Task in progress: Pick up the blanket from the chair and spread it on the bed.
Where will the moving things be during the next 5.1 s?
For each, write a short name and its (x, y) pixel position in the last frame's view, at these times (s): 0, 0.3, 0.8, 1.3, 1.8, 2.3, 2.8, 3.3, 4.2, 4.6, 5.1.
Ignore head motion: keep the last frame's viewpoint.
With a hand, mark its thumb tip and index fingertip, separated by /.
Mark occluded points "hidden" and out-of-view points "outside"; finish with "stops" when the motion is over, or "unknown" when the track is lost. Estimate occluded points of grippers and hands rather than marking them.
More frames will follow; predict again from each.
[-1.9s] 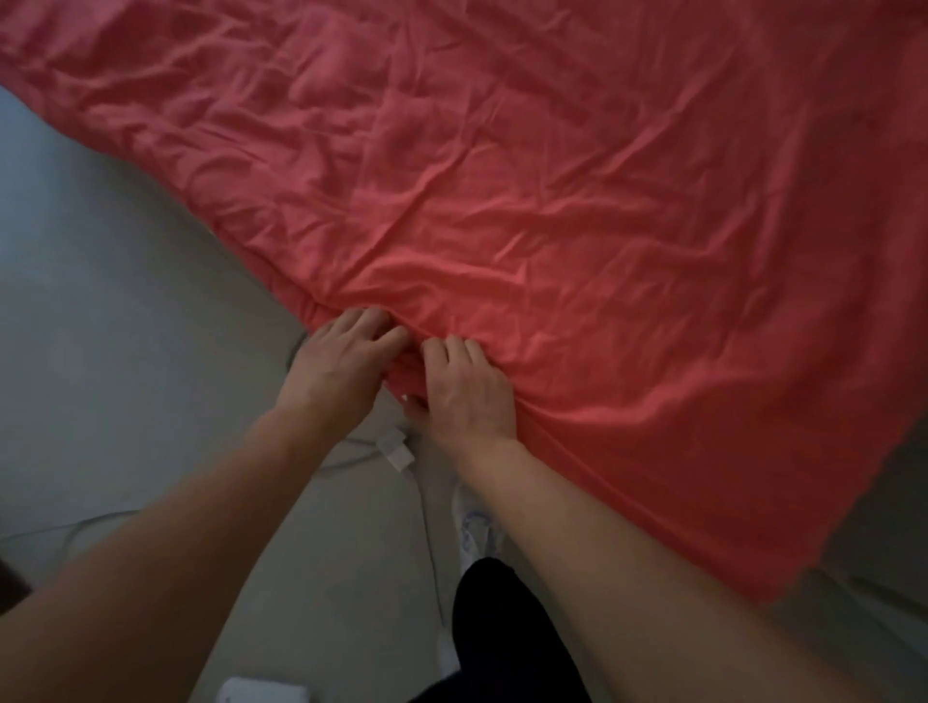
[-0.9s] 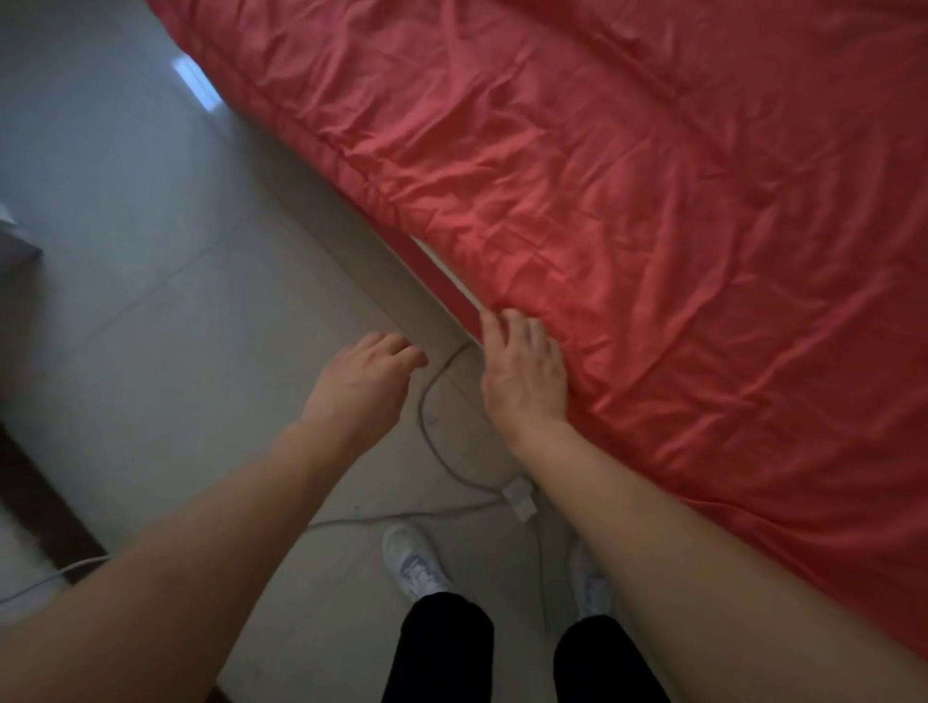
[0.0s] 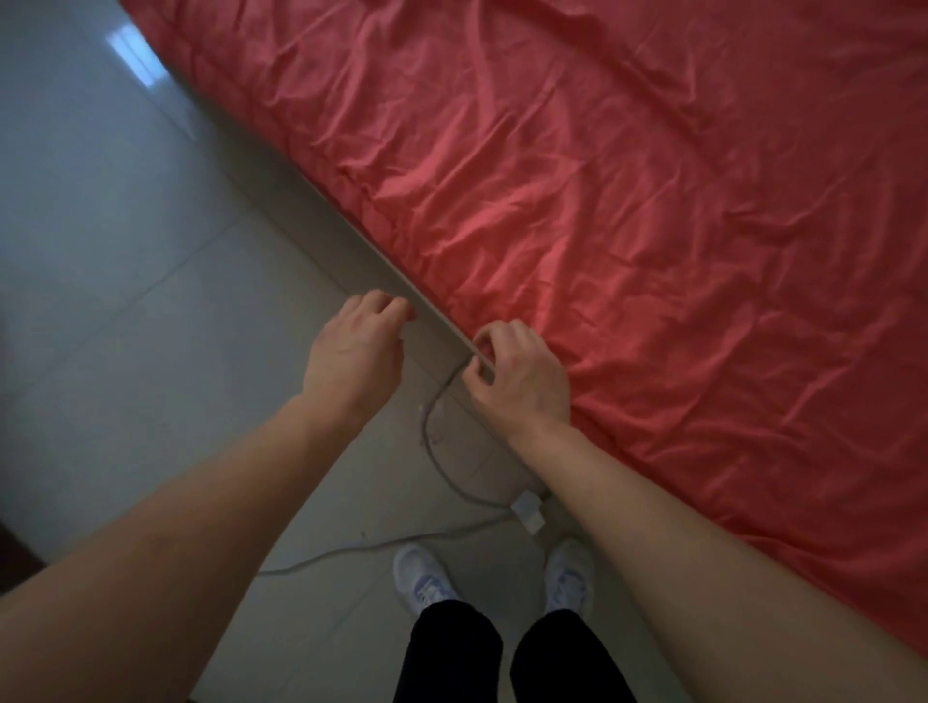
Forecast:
red blanket: (667, 217) (667, 217) (667, 217) outside outside outside outside outside outside outside outside
left hand: (388, 339)/(406, 310) (333, 311)/(352, 278) (259, 153)/(259, 114) (223, 127)/(263, 63) (219, 42)/(219, 42) outside outside outside outside outside outside
right hand: (476, 363)/(482, 348) (423, 320)/(425, 295) (318, 190)/(323, 155) (312, 138)/(307, 89) (288, 126)/(292, 111) (180, 52)/(190, 36) outside outside outside outside outside

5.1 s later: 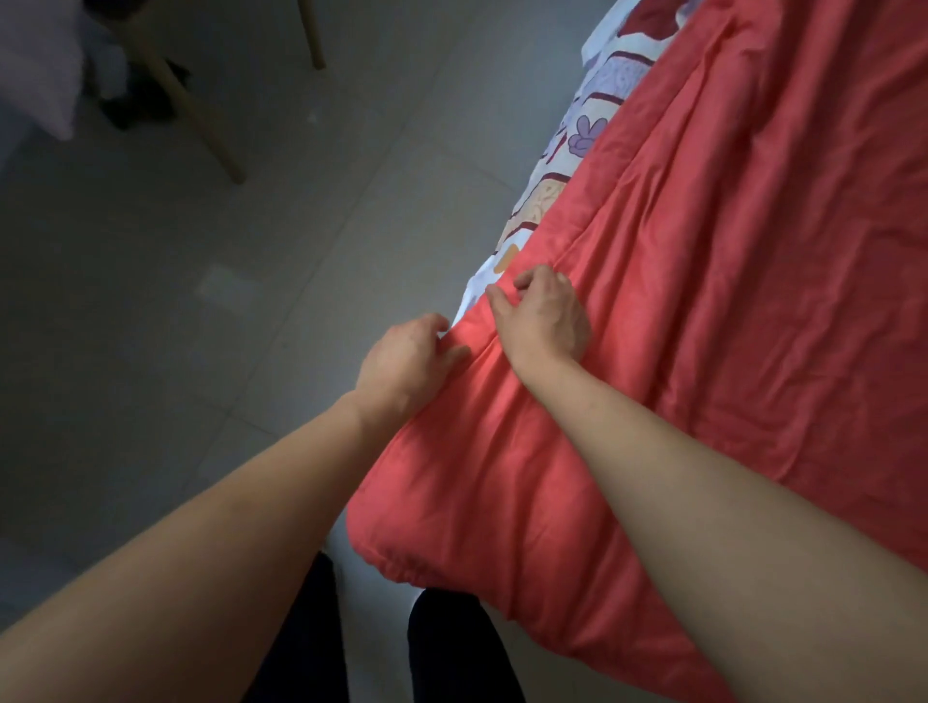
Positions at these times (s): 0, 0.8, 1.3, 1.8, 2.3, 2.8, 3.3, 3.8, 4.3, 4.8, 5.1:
red blanket: (725, 348) (671, 311) (745, 361) (745, 361) (745, 361) (745, 361) (821, 72) (820, 53) outside outside outside
left hand: (463, 345)/(447, 332) (346, 328)/(345, 330) (407, 138)/(426, 119) (485, 53)/(508, 44) outside outside outside outside outside outside outside
right hand: (491, 281)/(519, 279) (416, 244)/(420, 248) (484, 164)/(501, 160) (529, 124)/(547, 120) outside outside (636, 2)/(699, 11) outside outside outside outside

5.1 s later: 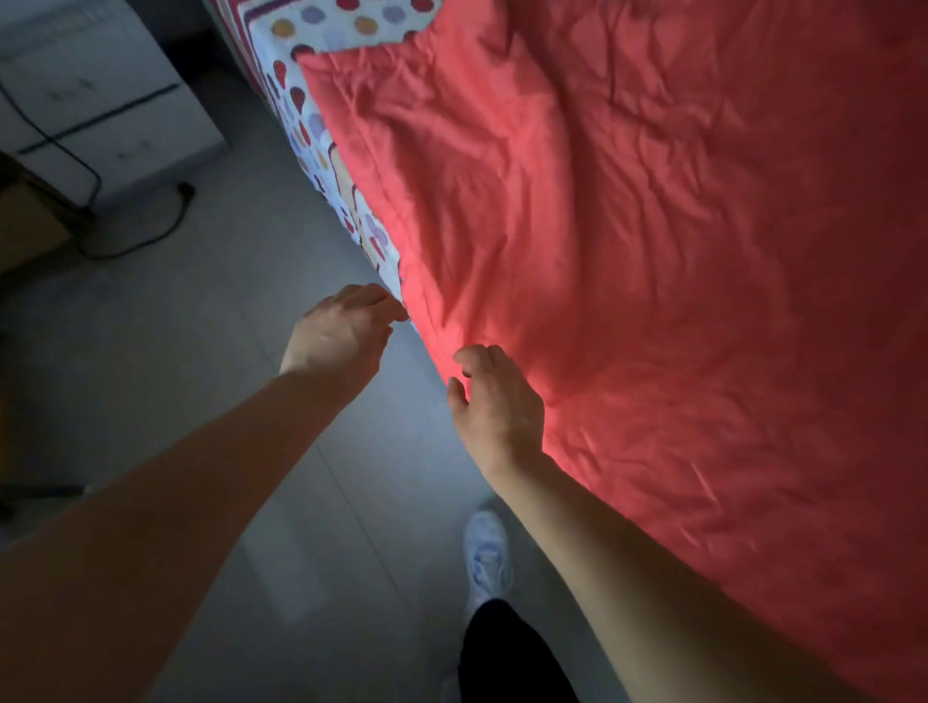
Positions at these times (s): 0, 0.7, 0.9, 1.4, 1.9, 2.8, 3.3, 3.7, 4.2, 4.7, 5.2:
red blanket: (682, 283) (623, 205) (621, 195) (538, 174) (547, 72) (483, 42) (385, 63) outside outside outside outside
left hand: (377, 328)/(397, 315) (406, 220)/(433, 205) (403, 221)/(408, 219) (314, 245)/(335, 238) (310, 43)/(323, 31) (312, 45)/(308, 49) (253, 69)/(249, 73) (303, 12)/(304, 12) outside outside outside
right hand: (458, 381)/(461, 363) (427, 286)/(448, 265) (428, 280)/(438, 268) (355, 274)/(367, 275) (360, 93)/(361, 84) (372, 37)/(364, 29) (304, 36)/(285, 30) (350, 18)/(347, 19) outside outside outside

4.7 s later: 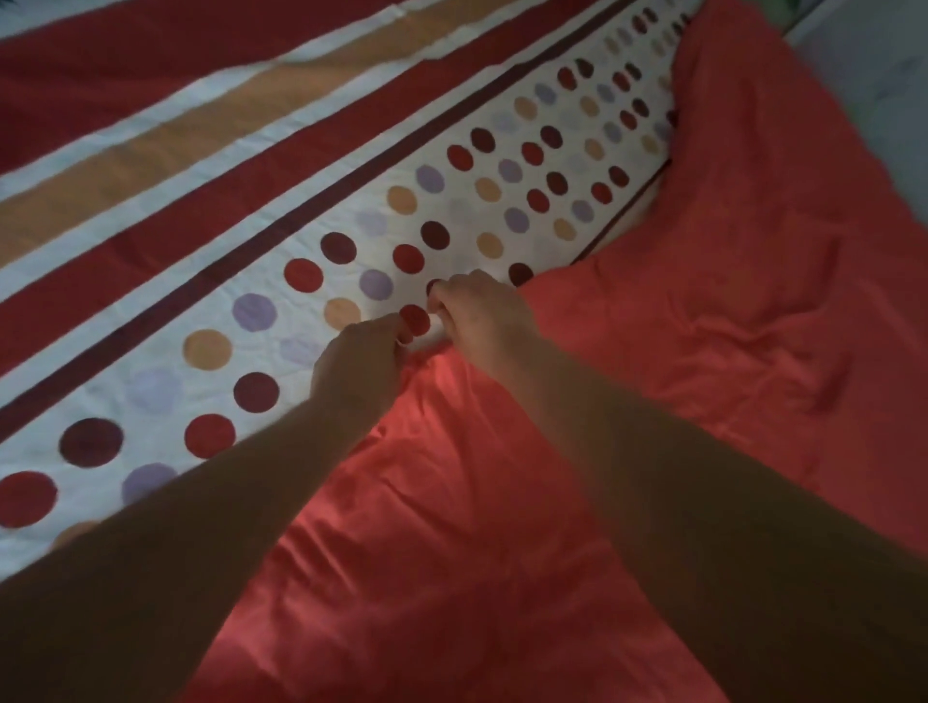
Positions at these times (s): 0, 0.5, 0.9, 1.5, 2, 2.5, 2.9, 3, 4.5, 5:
red blanket: (682, 384) (635, 406) (622, 397) (540, 351) (541, 366) (546, 372) (530, 343) (534, 350) outside outside
left hand: (403, 346)/(409, 341) (463, 374)/(413, 384) (410, 348)/(395, 352) (318, 289)/(312, 284) (384, 288)/(362, 301) (419, 295)/(406, 297) (370, 241)/(366, 243) (375, 257)/(372, 262) outside outside
right hand: (449, 305)/(436, 303) (490, 353)/(465, 334) (474, 319)/(468, 316) (406, 241)/(392, 227) (452, 248)/(440, 240) (477, 248)/(469, 244) (459, 192)/(449, 180) (462, 210)/(450, 202) (4, 642)/(18, 614) outside

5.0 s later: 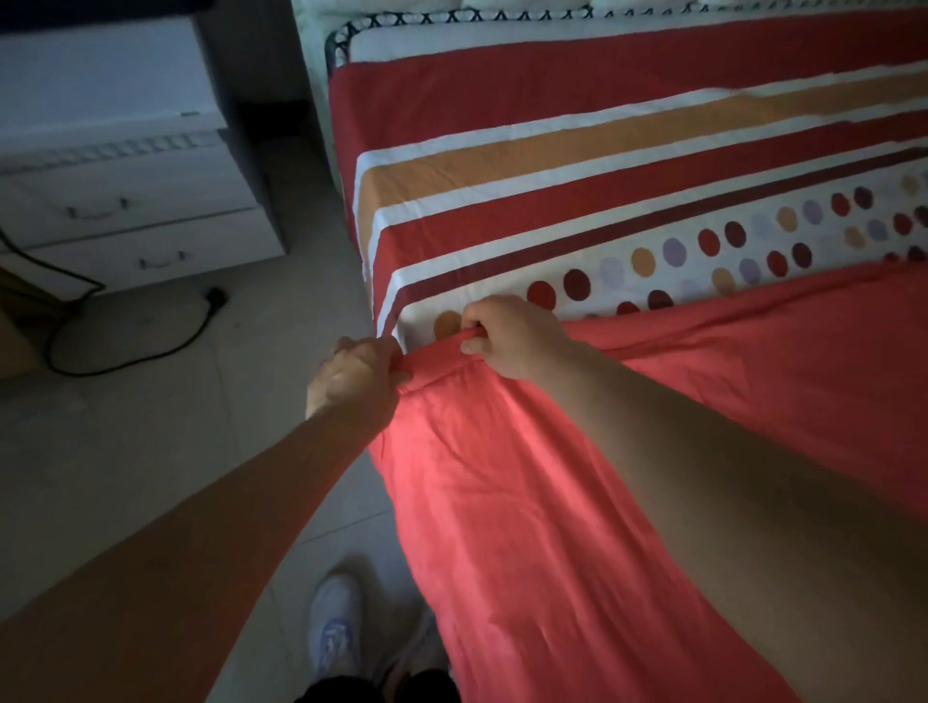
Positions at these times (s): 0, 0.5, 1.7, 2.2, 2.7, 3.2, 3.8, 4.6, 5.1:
red blanket: (652, 486) (664, 490) (754, 524) stops
left hand: (401, 374)/(399, 369) (412, 357)/(415, 346) unknown
right hand: (463, 343)/(468, 340) (483, 324)/(485, 327) unknown

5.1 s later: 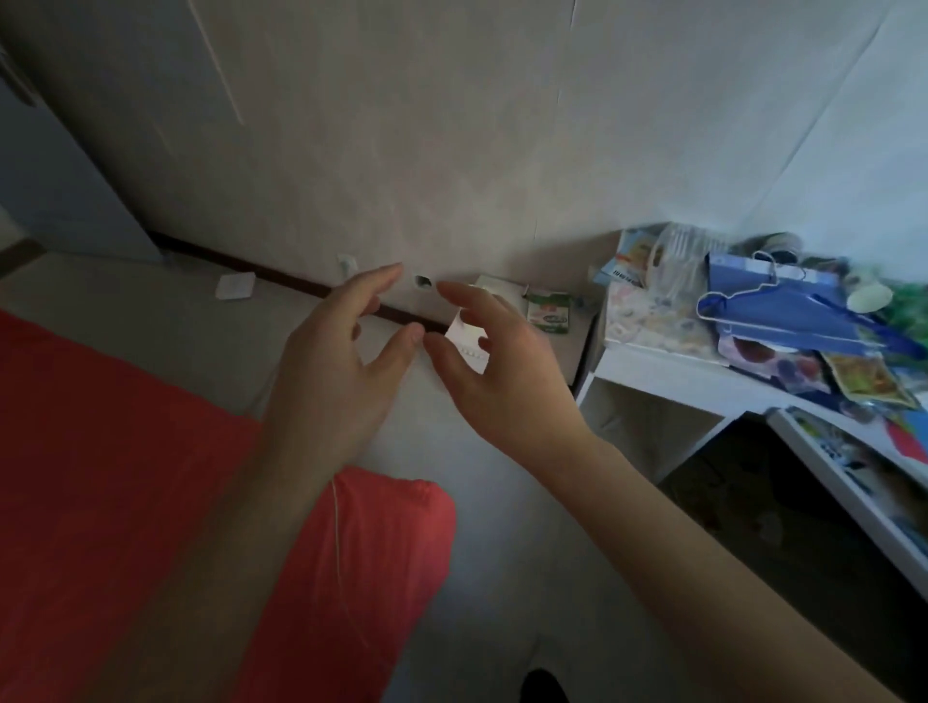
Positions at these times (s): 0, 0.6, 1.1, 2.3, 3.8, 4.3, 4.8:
left hand: (416, 324)/(403, 261) (412, 152)/(394, 121) (335, 98)/(314, 70) (57, 71)/(29, 57) outside outside outside
right hand: (430, 335)/(437, 285) (448, 152)/(439, 123) (356, 101)/(344, 82) (63, 64)/(44, 51) outside outside outside

